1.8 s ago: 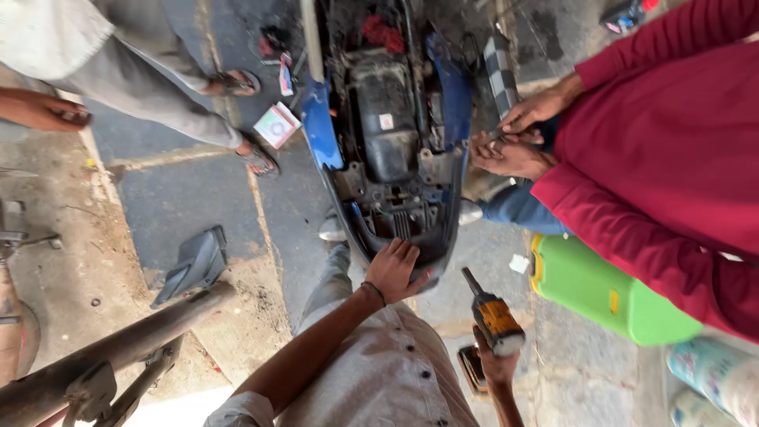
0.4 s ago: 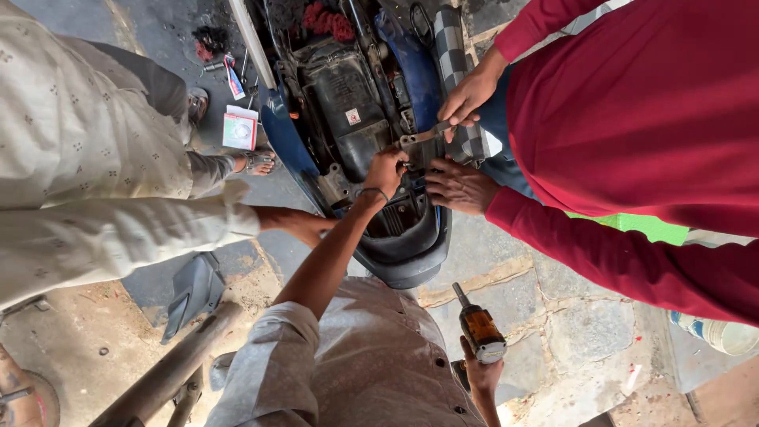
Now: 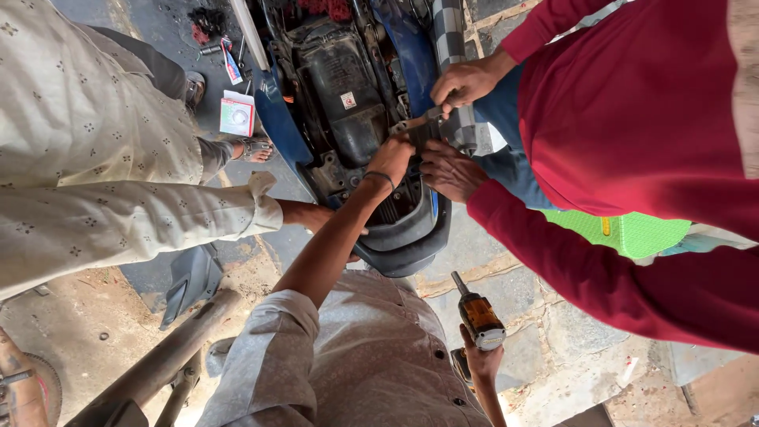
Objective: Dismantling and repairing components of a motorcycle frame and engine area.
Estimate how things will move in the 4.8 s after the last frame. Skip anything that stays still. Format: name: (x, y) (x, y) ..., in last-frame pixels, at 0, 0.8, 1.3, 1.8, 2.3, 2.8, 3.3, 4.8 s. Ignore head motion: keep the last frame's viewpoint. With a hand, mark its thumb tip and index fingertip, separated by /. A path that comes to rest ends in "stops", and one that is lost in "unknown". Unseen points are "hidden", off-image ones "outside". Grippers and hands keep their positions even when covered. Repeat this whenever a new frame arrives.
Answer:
orange and black cordless impact wrench: (480, 320) (487, 314) (484, 312) (488, 315) (484, 314) (476, 320) (474, 325) (451, 289)
left hand: (408, 152)/(411, 149) (403, 155)/(407, 153) (407, 157)/(408, 148) (406, 157)/(405, 148) (411, 153)/(403, 148) (407, 157)/(399, 150) (307, 58)/(313, 53) (274, 1)/outside
right hand: (464, 330)/(483, 321) (470, 323)/(487, 313) (469, 323)/(485, 314) (472, 324)/(486, 316) (466, 323)/(483, 309) (426, 167)/(402, 160) (440, 123)/(440, 134) (435, 136)/(453, 148)

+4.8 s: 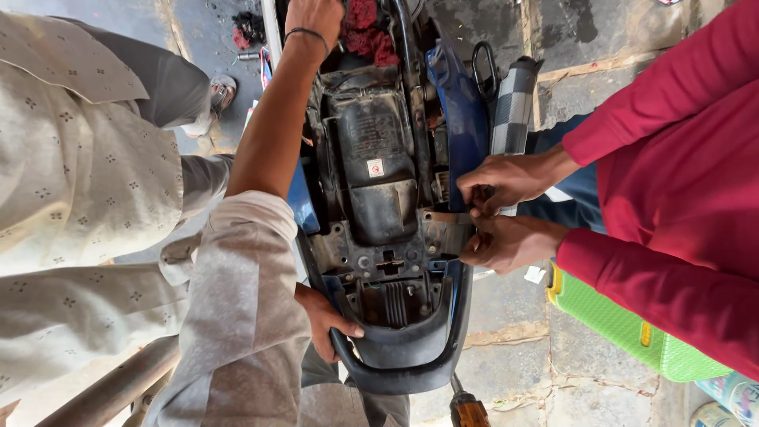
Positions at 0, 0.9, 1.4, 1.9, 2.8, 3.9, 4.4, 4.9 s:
orange and black cordless impact wrench: (468, 412) (473, 420) (492, 420) (516, 399) (496, 420) (498, 412) (520, 426) (502, 273)
left hand: (331, 25)/(329, 19) (328, 58)/(331, 59) (356, 134)/(356, 142) (332, 204)/(335, 196) (352, 219)/(349, 211) (352, 213)/(347, 208) (344, 226)/(345, 209) (342, 305)/(348, 295)
right hand: (484, 214)/(502, 235) (473, 223)/(505, 247) (495, 203)/(495, 206) (495, 411)/(509, 404) outside (476, 423)/(489, 420) outside/(515, 419) (493, 315)/(512, 296)

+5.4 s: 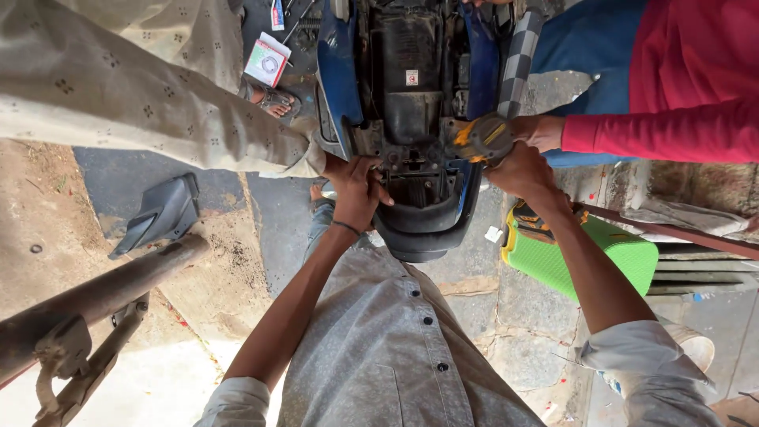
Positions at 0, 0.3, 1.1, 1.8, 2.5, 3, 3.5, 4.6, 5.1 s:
orange and black cordless impact wrench: (486, 141) (485, 141) (562, 168) (557, 165) (540, 149) (502, 105) (490, 104) (482, 106) (487, 135)
left hand: (370, 178)/(378, 162) (372, 159)/(378, 145) (447, 117)/(451, 111) (453, 126)/(456, 123) (451, 125)/(454, 118) (453, 126)/(448, 101) (422, 125)/(422, 107) (455, 211)/(440, 196) (400, 197)/(392, 191)
right hand: (486, 173)/(502, 163) (485, 175)/(497, 169) (538, 192)/(547, 183) (543, 190)/(552, 175) (529, 175)/(538, 173) (497, 137)/(506, 141) (494, 138)/(501, 134) (496, 136)/(504, 113) (497, 164)/(496, 147)

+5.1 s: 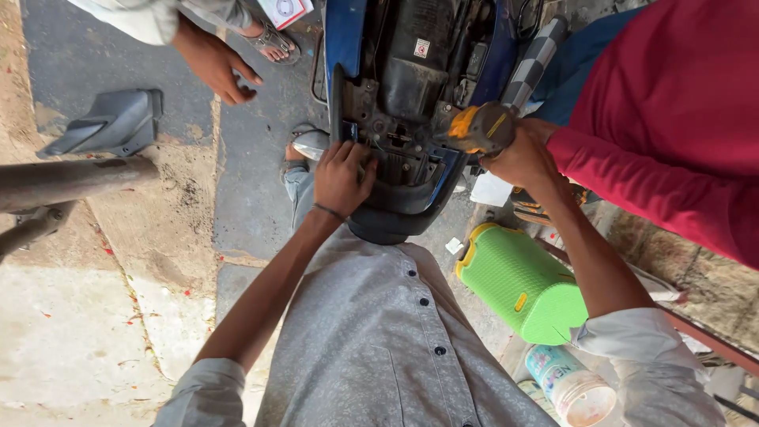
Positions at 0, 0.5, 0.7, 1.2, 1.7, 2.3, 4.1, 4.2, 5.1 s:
orange and black cordless impact wrench: (483, 130) (482, 130) (484, 118) (426, 65) (399, 53) (399, 64) hidden hidden (400, 337)
left hand: (375, 165)/(369, 156) (373, 179)/(369, 171) (371, 178)/(367, 167) (366, 176)/(349, 145) (366, 177)/(350, 147) (366, 178)/(349, 148) (273, 131)/(276, 122) (269, 128)/(273, 121) (364, 108)/(369, 108)
right hand: (484, 163)/(488, 146) (500, 152)/(506, 135) (504, 141)/(505, 119) (431, 103)/(434, 80) (412, 91)/(418, 68) (420, 90)/(426, 68) unknown

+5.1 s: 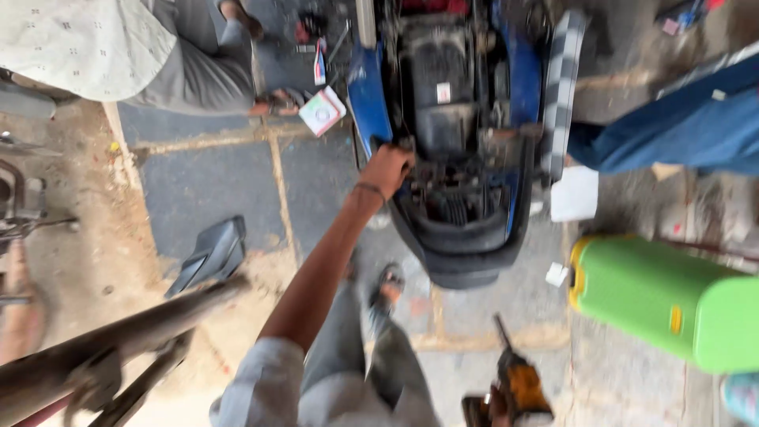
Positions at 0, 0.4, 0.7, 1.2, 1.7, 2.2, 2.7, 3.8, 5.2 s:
orange and black cordless impact wrench: (521, 385) (550, 385) (572, 344) (538, 290) (547, 306) (554, 326) (582, 329) (476, 140) (449, 153)
left hand: (401, 165)/(406, 163) (409, 169)/(411, 171) (412, 166)/(420, 165) (408, 174)/(412, 167) (414, 177)/(412, 167) (408, 171)/(409, 167) (411, 175)/(404, 167) (308, 202)/(303, 190) (323, 201)/(314, 188)
right hand: (497, 399)/(515, 391) (515, 376)/(531, 373) (530, 337)/(544, 338) (504, 293)/(520, 277) (518, 313)/(531, 307) (541, 343)/(548, 345) (570, 343)/(575, 347) (483, 178)/(488, 159) (487, 140)/(476, 134)

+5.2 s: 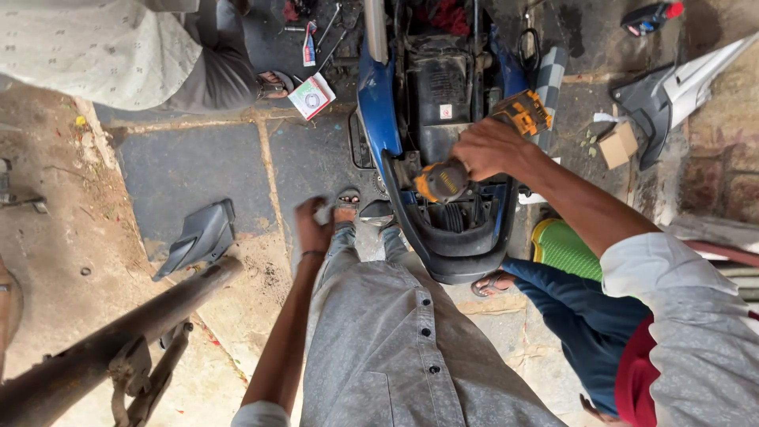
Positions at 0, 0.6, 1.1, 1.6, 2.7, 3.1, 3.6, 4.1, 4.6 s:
orange and black cordless impact wrench: (446, 179) (479, 214) (546, 392) (552, 381) (716, 206) (755, 78) (626, 3) (514, 24) (515, 25)
left hand: (334, 211)/(326, 200) (436, 191)/(431, 174) (460, 274)/(445, 263) (459, 270)/(453, 255) (709, 120)/(711, 131) (757, 39)/(730, 51) outside/(611, 7) (524, 15)/(506, 32) (499, 35)/(501, 45)
right hand: (478, 172)/(469, 166) (517, 220)/(503, 183) (518, 382)/(526, 374) (533, 382)/(544, 376) (717, 205)/(721, 188) (739, 81)/(735, 60) outside (645, 31)/(639, 28) (536, 34)/(526, 10)

